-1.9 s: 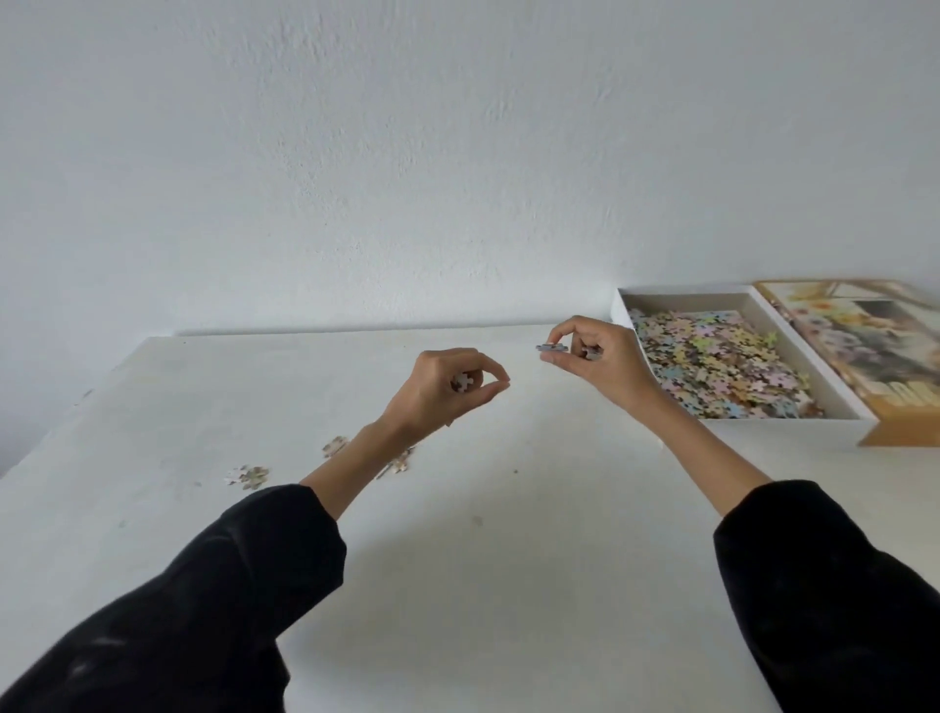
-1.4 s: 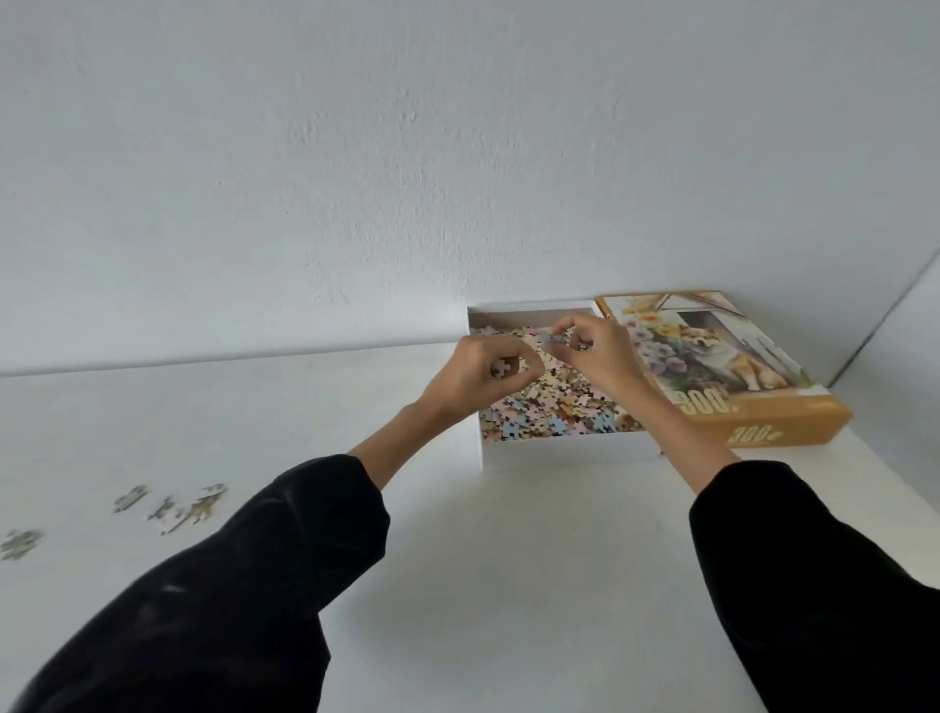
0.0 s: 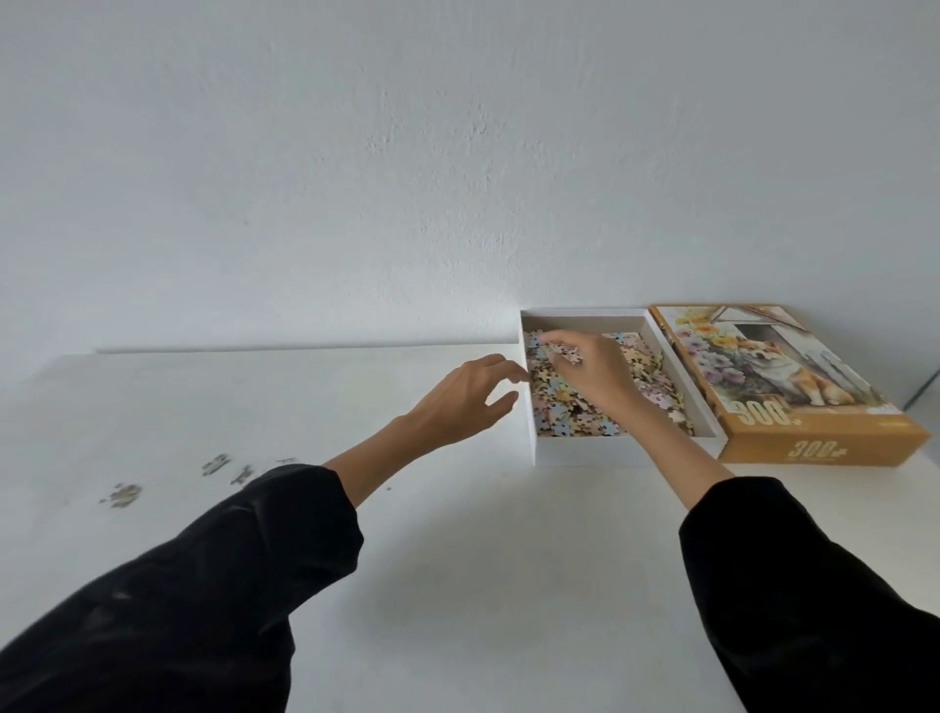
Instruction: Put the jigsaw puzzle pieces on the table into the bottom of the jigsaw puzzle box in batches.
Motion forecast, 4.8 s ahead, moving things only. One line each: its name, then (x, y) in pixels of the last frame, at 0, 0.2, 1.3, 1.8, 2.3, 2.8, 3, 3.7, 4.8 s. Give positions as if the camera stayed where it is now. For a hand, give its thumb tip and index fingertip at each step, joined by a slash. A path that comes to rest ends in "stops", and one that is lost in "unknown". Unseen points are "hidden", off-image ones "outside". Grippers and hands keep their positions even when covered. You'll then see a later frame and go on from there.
handful of puzzle pieces: (123, 495) (123, 495) (207, 469) (154, 481) (185, 479) (160, 483) (158, 479) (167, 477) (152, 466)
handful of puzzle pieces: (250, 472) (249, 473) (244, 477) (250, 479) (249, 481) (253, 477) (257, 473) (270, 456) (256, 471)
left hand: (515, 389)/(523, 374) (428, 388)/(441, 380) (214, 471)/(227, 430) (136, 505)/(179, 466) (170, 476)/(185, 463) (109, 457)/(125, 467) (145, 459)/(152, 470) (165, 487)/(171, 472) (144, 459)/(151, 472)
right hand: (549, 353)/(538, 336) (477, 359)/(466, 341) (225, 485)/(262, 446) (270, 478)/(278, 465) (301, 442)/(275, 448) (267, 485)/(268, 459) (266, 488)/(269, 468) (284, 432)/(271, 445) (251, 480)/(260, 478)

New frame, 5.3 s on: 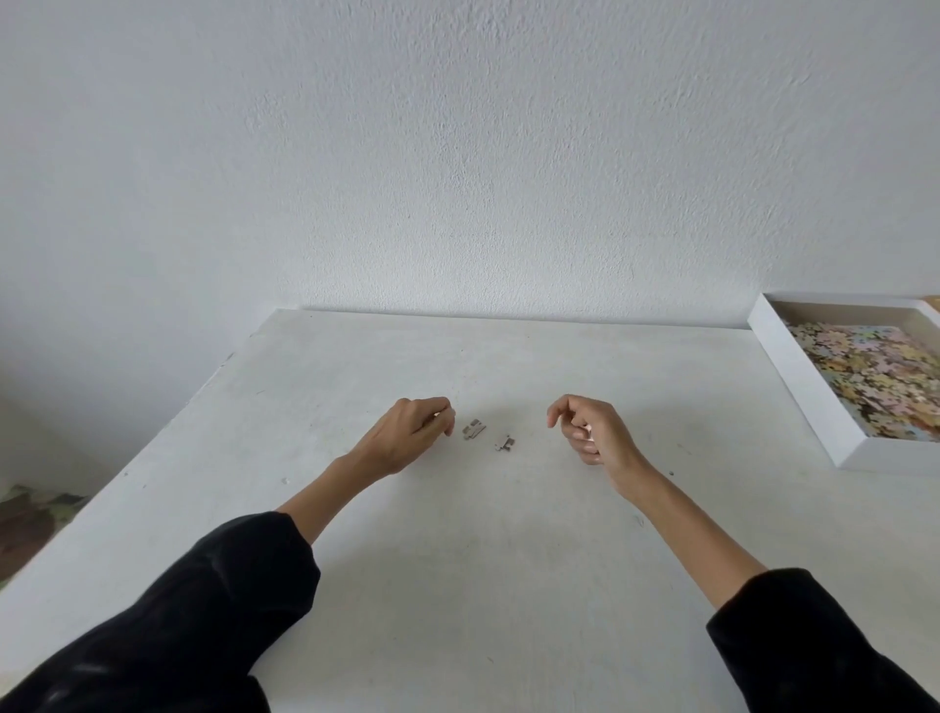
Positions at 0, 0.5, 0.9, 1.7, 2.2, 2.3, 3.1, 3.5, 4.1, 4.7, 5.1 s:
white puzzle box bottom: (864, 381) (864, 381) (864, 381) (864, 381) (864, 381) (864, 381) (864, 381) (849, 390) (820, 400) (749, 430) (634, 524)
handful of puzzle pieces: (439, 418) (460, 424) (452, 422) (497, 414) (705, 388) (756, 382) hidden hidden hidden hidden hidden
handful of puzzle pieces: (583, 429) (548, 440) (511, 443) (595, 421) (823, 387) (872, 382) hidden hidden hidden hidden hidden
left hand: (447, 412)/(442, 437) (483, 434)/(480, 418) (471, 431)/(451, 424) (528, 415)/(500, 432) (745, 399)/(720, 400) (796, 390)/(773, 392) (921, 405)/(896, 370) (866, 378)/(830, 344) (842, 380)/(802, 355) (744, 413)/(690, 371) (590, 530)/(556, 468)
right hand: (577, 424)/(555, 430) (512, 445)/(507, 421) (506, 444)/(505, 430) (571, 430)/(570, 434) (771, 399)/(774, 395) (817, 394)/(822, 389) (931, 382)/(920, 372) outside (927, 413)/(903, 383) (864, 449)/(848, 404) (718, 573)/(709, 517)

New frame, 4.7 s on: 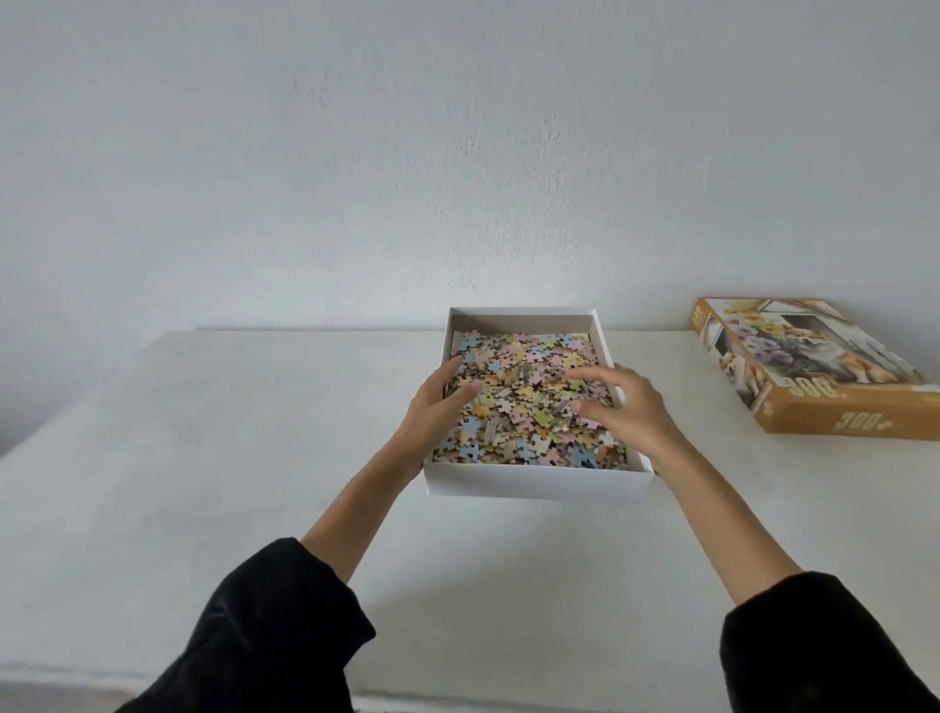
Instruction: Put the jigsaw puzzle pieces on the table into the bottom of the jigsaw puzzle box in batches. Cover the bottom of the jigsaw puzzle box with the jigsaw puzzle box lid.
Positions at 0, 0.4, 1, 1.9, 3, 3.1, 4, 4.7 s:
white puzzle box bottom: (532, 404) (443, 478) (439, 563) stops
orange puzzle box lid with dog picture: (815, 365) (815, 365) (815, 365) (815, 365) (815, 365) (815, 365) (795, 367) (652, 321)
left hand: (481, 381)/(462, 355) (351, 475)/(346, 435) (341, 504)/(354, 461) (382, 526)/(399, 464) (565, 362)/(564, 343) (618, 343)/(614, 328) (790, 356)/(743, 333) (598, 287)/(591, 284)
right hand: (568, 403)/(562, 371) (442, 499)/(443, 458) (413, 528)/(421, 469) (406, 519)/(409, 472) (615, 381)/(617, 353) (676, 364)/(673, 337) (844, 356)/(869, 350) (688, 327)/(716, 307)

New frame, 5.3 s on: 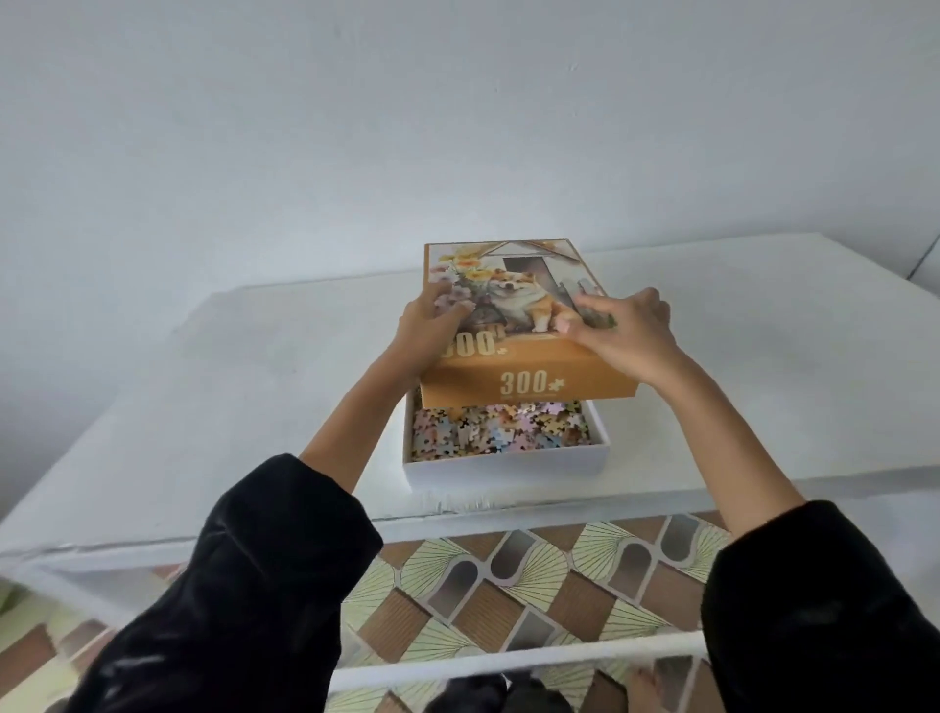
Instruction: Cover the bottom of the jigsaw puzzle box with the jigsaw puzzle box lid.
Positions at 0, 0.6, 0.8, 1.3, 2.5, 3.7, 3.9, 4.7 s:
orange puzzle box lid with dog picture: (517, 313) (484, 353) (488, 354) (493, 362) (495, 385) (485, 273) stops
left hand: (470, 301)/(456, 285) (436, 349)/(429, 331) (437, 349)/(430, 330) (441, 358)/(432, 333) (454, 394)/(445, 368) (453, 274)/(443, 259) (462, 271)/(451, 258) (462, 273)/(452, 261)
right hand: (560, 320)/(575, 288) (526, 363)/(538, 328) (529, 357)/(542, 326) (539, 363)/(551, 323) (553, 393)/(555, 353) (525, 273)/(531, 251) stops

